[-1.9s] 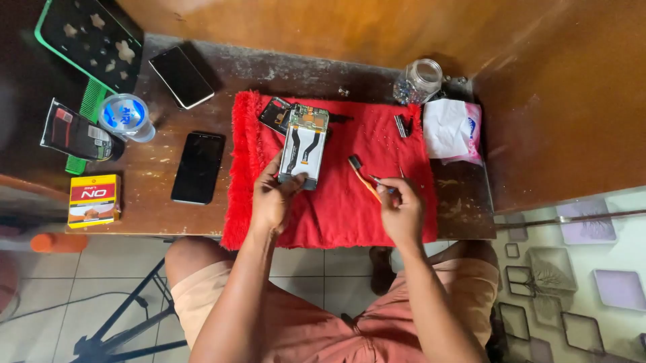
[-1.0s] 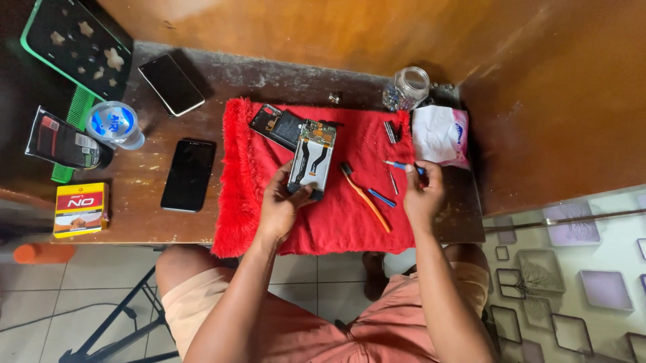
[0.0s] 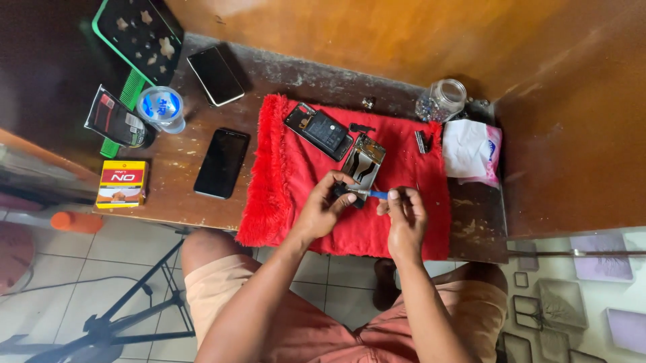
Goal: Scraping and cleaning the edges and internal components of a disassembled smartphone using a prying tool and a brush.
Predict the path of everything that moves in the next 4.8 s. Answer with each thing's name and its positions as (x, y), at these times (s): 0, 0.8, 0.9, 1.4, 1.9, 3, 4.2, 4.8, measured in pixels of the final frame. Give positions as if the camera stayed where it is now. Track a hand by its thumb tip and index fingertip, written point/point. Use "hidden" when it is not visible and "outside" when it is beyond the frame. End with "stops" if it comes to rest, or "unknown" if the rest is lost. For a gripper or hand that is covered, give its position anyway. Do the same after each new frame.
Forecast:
blue-handled precision screwdriver: (376, 195) (381, 194) (383, 194) (382, 194) (379, 196) (374, 192) (364, 197) (355, 195)
left hand: (359, 196)/(356, 180) (354, 191)/(352, 187) (354, 191)/(351, 187) (355, 195)/(353, 192) (356, 199)/(355, 193) (353, 196)/(331, 144) (355, 198)/(353, 180) (354, 196)/(351, 178)
right hand: (393, 193)/(392, 192) (393, 192)/(395, 190) (396, 192)/(399, 189) (390, 191)/(397, 187) (378, 193)/(383, 191) (376, 192)/(381, 182) (350, 198)/(362, 192) (360, 195)/(355, 189)

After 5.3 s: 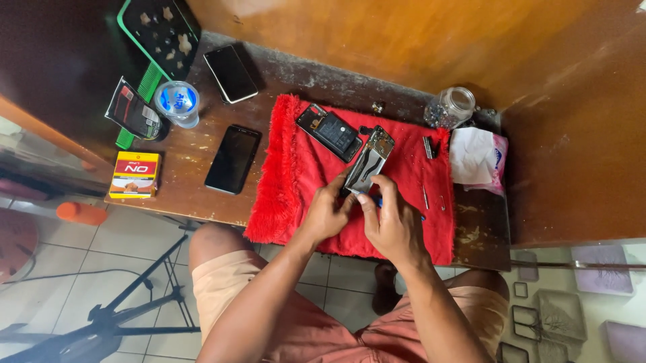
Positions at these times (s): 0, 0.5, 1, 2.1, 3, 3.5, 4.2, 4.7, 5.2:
right hand: (363, 198)/(373, 180) (362, 196)/(370, 182) (361, 200)/(367, 194) (365, 202)/(375, 191) (361, 196)/(374, 190) (361, 196)/(379, 202) (357, 204)/(370, 184) (357, 203)/(365, 199) (360, 202)/(366, 206)

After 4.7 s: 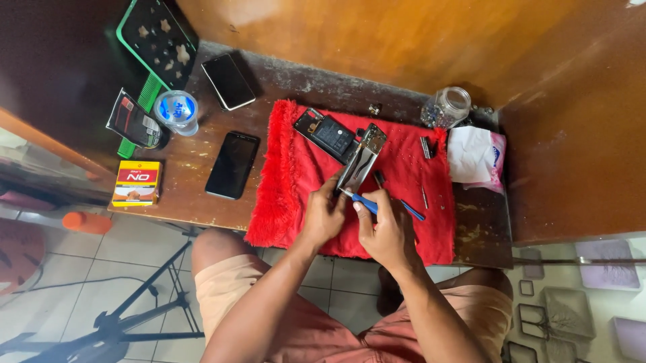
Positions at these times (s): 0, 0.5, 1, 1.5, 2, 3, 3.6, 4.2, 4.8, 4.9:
disassembled smartphone with exposed circuit board and flex cables: (360, 160) (360, 161) (361, 161) (346, 164) (352, 164) stops
blue-handled precision screwdriver: (364, 202) (365, 204) (367, 205) (417, 189) (442, 183) (375, 208) (379, 208) stops
left hand: (351, 189)/(352, 175) (353, 190)/(351, 170) (353, 193)/(349, 172) (344, 186)/(337, 170) (353, 189)/(345, 162) (357, 196)/(357, 187) stops
right hand: (355, 204)/(363, 199) (358, 203)/(364, 206) (358, 203)/(366, 209) (417, 191)/(420, 189) (435, 180)/(441, 180) (376, 207)/(376, 212) (381, 207)/(380, 212) (382, 207)/(379, 205) (382, 209)/(382, 204) (381, 206)/(382, 200)

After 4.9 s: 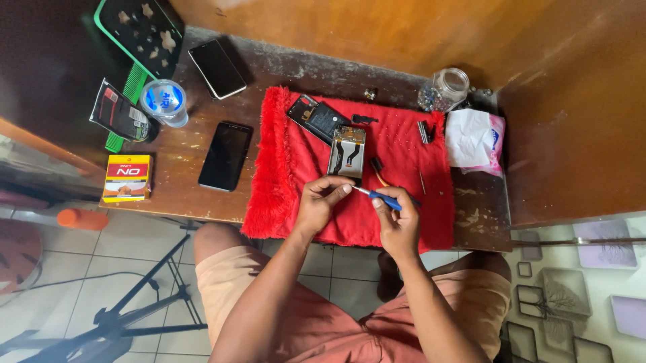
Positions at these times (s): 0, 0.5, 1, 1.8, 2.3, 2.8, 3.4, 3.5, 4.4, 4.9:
disassembled smartphone with exposed circuit board and flex cables: (346, 157) (347, 157) (347, 157) (346, 157) (344, 151) (340, 149) (341, 151) (342, 151) (323, 160) (322, 161)
blue-handled precision screwdriver: (380, 197) (380, 197) (382, 197) (390, 191) (386, 181) (378, 182) (377, 182) (375, 183) (368, 195) (368, 192)
left hand: (354, 186)/(353, 179) (355, 187)/(355, 181) (357, 190)/(358, 184) (356, 188)/(355, 172) (346, 187)/(310, 143) (345, 184)/(331, 158) (346, 185)/(333, 160) (346, 185)/(332, 161) (347, 185)/(327, 166) (347, 185)/(327, 169)
right hand: (377, 196)/(378, 189) (377, 198)/(379, 190) (379, 199)/(388, 195) (387, 190)/(393, 184) (379, 177)/(387, 176) (370, 179)/(377, 177) (368, 180)/(377, 177) (365, 182)/(373, 178) (357, 196)/(376, 198) (364, 194)/(373, 188)

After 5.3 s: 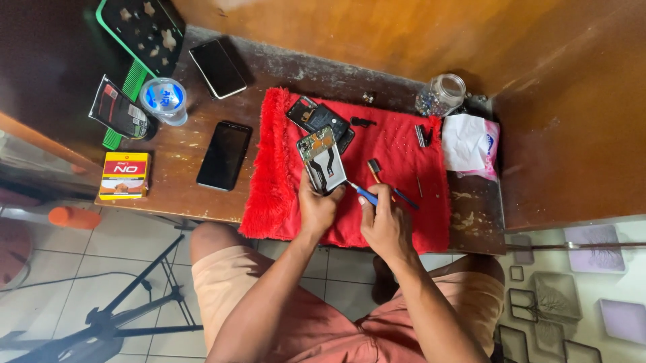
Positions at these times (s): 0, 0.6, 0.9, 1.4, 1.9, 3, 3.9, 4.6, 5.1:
blue-handled precision screwdriver: (365, 195) (365, 194) (364, 193) (365, 196) (364, 195) (363, 196) (363, 197) (366, 197) (386, 190)
right hand: (361, 198)/(373, 193) (360, 197)/(367, 190) (359, 194)/(363, 186) (358, 193)/(367, 195) (355, 197)/(364, 185) (359, 194)/(366, 199) (356, 196)/(365, 195) (364, 193)/(362, 201) (380, 189)/(383, 190)

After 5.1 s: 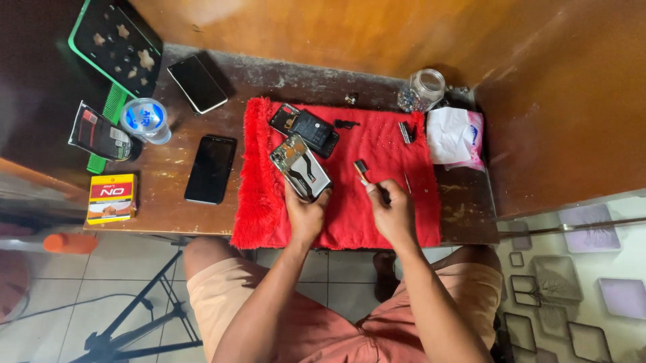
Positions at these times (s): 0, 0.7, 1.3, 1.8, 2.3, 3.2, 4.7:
disassembled smartphone with exposed circuit board and flex cables: (301, 168) (307, 167) (327, 178) (322, 177) stops
blue-handled precision screwdriver: (374, 190) (412, 163) (393, 189) (376, 211) (373, 213) (370, 216) (365, 208)
left hand: (333, 189)/(307, 170) (337, 193)/(314, 174) (338, 192)/(308, 164) (340, 197)/(341, 187) (352, 202)/(349, 198) (338, 195)/(340, 193) (336, 187)/(345, 189)
right hand: (369, 189)/(371, 190) (407, 160)/(412, 159) (388, 187)/(391, 185) (369, 210)/(371, 207) (361, 211)/(365, 209) (361, 216)/(365, 213) (356, 205)/(360, 205)

